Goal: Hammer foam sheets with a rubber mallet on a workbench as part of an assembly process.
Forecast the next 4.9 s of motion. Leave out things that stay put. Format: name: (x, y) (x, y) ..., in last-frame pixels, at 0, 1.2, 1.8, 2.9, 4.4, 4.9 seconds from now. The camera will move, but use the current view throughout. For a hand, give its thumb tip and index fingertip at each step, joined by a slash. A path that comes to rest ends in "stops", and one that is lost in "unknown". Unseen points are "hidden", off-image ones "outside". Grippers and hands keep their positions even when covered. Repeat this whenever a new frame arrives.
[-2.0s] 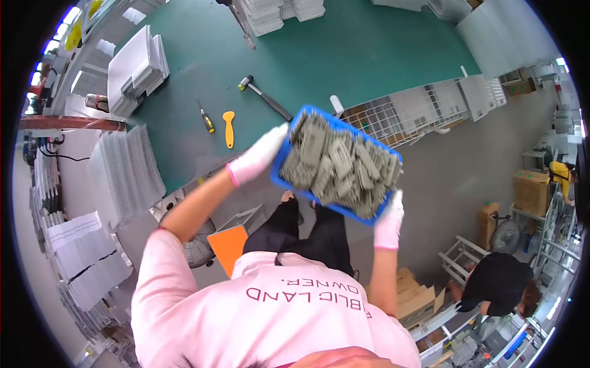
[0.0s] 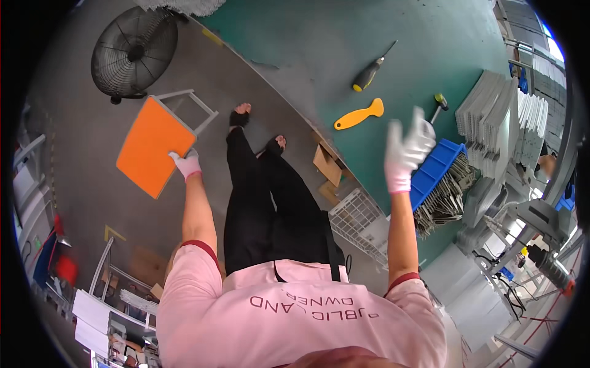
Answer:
blue bin of metal parts: (441, 187) (441, 187) (441, 187) (441, 199) stops
orange-topped stool: (155, 147) (187, 189) (190, 131) hidden hidden hidden
black and yellow screwdriver: (372, 70) (372, 70) (408, 82) (456, 136) stops
left hand: (168, 149)/(175, 141) (186, 178)/(184, 166) (203, 141)/(201, 137) (201, 93)/(208, 81) unknown
right hand: (391, 124)/(414, 111) (340, 127)/(362, 120) (405, 104)/(409, 94) (457, 176)/(462, 167) unknown

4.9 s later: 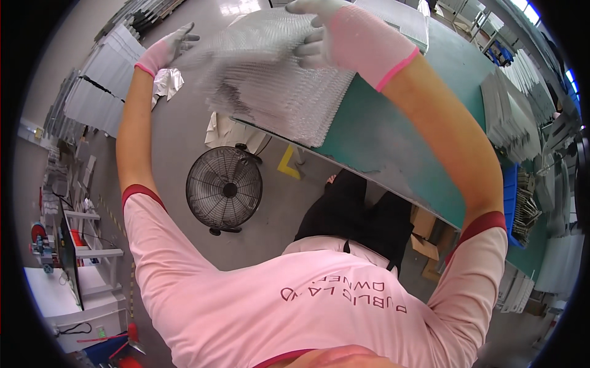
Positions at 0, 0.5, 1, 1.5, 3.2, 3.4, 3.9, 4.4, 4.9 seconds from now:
bunch of translucent mesh sheets: (254, 41) outside outside (431, 145) (419, 148) (432, 163) (418, 144) (417, 143) (414, 150)
wooden-handled rubber mallet: hidden hidden hidden hidden hidden (572, 189) (467, 183) (467, 218) (474, 219)
left hand: (190, 26)/(197, 40) (174, 45)/(186, 45) (231, 47)/(233, 39) (421, 167)/(432, 145) (419, 155)/(429, 136) (428, 147)/(441, 132) (436, 156)/(441, 133) (449, 147)/(452, 128) (458, 160)/(461, 146)
right hand: (292, 19)/(300, 9) (289, 3)/outside (389, 37)/(398, 14) (414, 184)/(416, 177) unknown

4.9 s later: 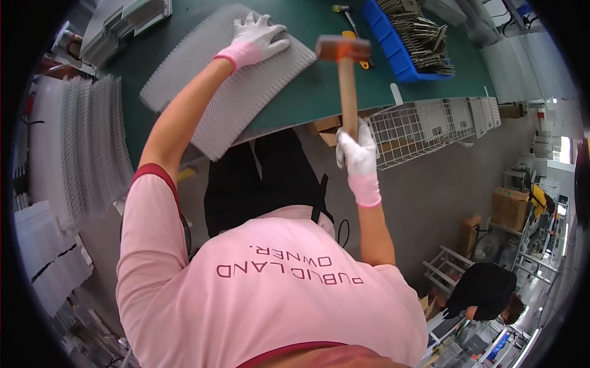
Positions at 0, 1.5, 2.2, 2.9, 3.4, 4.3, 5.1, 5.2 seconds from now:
bunch of translucent mesh sheets: (229, 78) (226, 78) (241, 58) (225, 62) (222, 65) (230, 66) stops
wooden-handled rubber mallet: (348, 90) (322, 111) (293, 122) (350, 97) (325, 85) (285, 101) (297, 132) (326, 115)
left hand: (284, 44)/(281, 27) (216, 104)/(223, 68) (238, 84)/(238, 57) (217, 81)/(195, 78) (234, 65)/(234, 44) (237, 63)/(239, 44) (202, 94)/(207, 56) (192, 110)/(200, 64)
right hand: (341, 134)/(345, 117) (331, 152)/(338, 146) (319, 152)/(328, 134) (355, 138)/(362, 123) (343, 114)/(351, 85) (311, 138)/(315, 104) (321, 177)/(323, 145) (341, 171)/(348, 140)

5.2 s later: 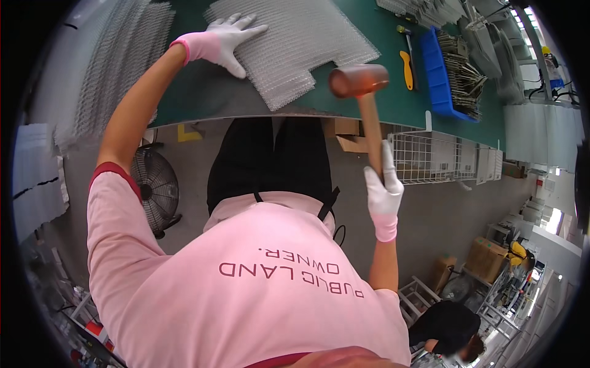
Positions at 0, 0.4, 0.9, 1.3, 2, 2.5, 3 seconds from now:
bunch of translucent mesh sheets: (293, 41) (296, 36) (310, 40) (314, 40) (311, 34) (299, 58) (319, 46)
wooden-handled rubber mallet: (370, 118) (391, 94) (378, 90) (368, 87) (362, 98) (388, 104) (381, 112)
left hand: (239, 68)/(263, 28) (335, 81)/(307, 47) (293, 38)/(304, 23) (299, 44)/(309, 27) (284, 26)/(284, 2) (295, 79)/(288, 47) (325, 51)/(337, 40)
right hand: (366, 173)/(383, 147) (384, 142)/(402, 120) (385, 124)/(401, 99) (359, 138)/(380, 106) (356, 159)/(374, 127) (378, 156)/(395, 131) (377, 149)/(394, 123)

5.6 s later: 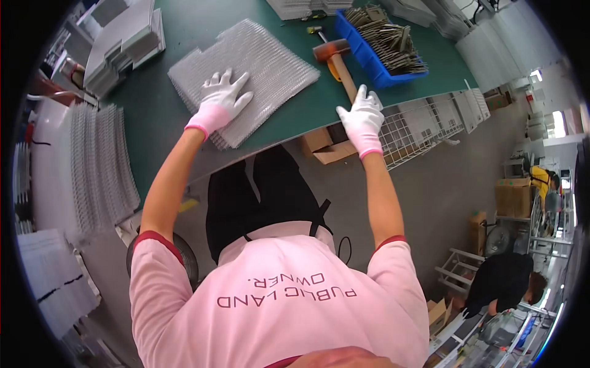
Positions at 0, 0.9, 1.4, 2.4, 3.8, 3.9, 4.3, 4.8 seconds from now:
bunch of translucent mesh sheets: (243, 81) (246, 87) (243, 86) (233, 86) (233, 89) (233, 95) (232, 89) (238, 82)
wooden-handled rubber mallet: (343, 74) (312, 121) (276, 161) (342, 74) (316, 121) (325, 116) (322, 104) (336, 94)
left hand: (246, 96)/(243, 75) (249, 94)/(251, 75) (231, 91)/(242, 70) (245, 92)/(237, 79) (197, 119)/(202, 83) (207, 131)/(209, 90) (282, 98)/(251, 72) (242, 92)/(250, 88)
right hand: (340, 104)/(359, 85) (323, 163)/(333, 126) (301, 198)/(299, 163) (343, 124)/(354, 95) (333, 176)/(339, 143) (341, 174)/(348, 141) (339, 151)/(346, 122) (344, 137)/(353, 110)

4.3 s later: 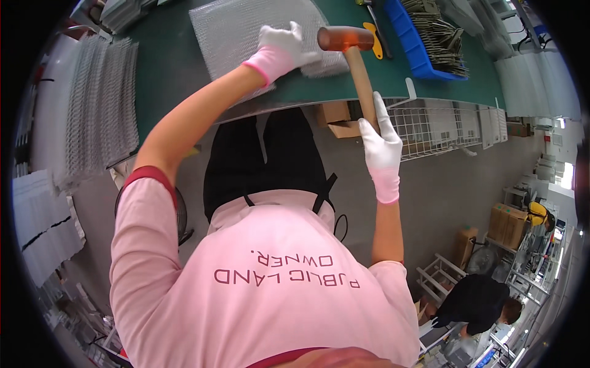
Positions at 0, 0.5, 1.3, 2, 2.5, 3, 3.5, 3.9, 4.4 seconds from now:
bunch of translucent mesh sheets: (263, 39) (271, 33) (271, 32) (273, 36) (259, 32) (249, 34) (250, 39) (250, 37) (256, 39)
wooden-handled rubber mallet: (360, 75) (375, 70) (325, 80) (318, 115) (374, 92) (368, 52) (307, 84) (277, 92) (377, 65)
left hand: (315, 60)/(288, 26) (273, 44)/(283, 42) (266, 47)/(274, 36) (224, 42)/(249, 24) (259, 69)/(254, 42) (257, 29)/(258, 16) (252, 36)/(260, 19) (254, 35)/(262, 17) (216, 24)/(201, 6)
right hand: (365, 128)/(379, 100) (372, 115)/(389, 91) (331, 121)/(339, 88) (332, 164)/(340, 132) (375, 147)/(389, 121) (362, 104)/(379, 76) (317, 125)/(325, 91) (282, 147)/(283, 111) (378, 103)/(388, 83)

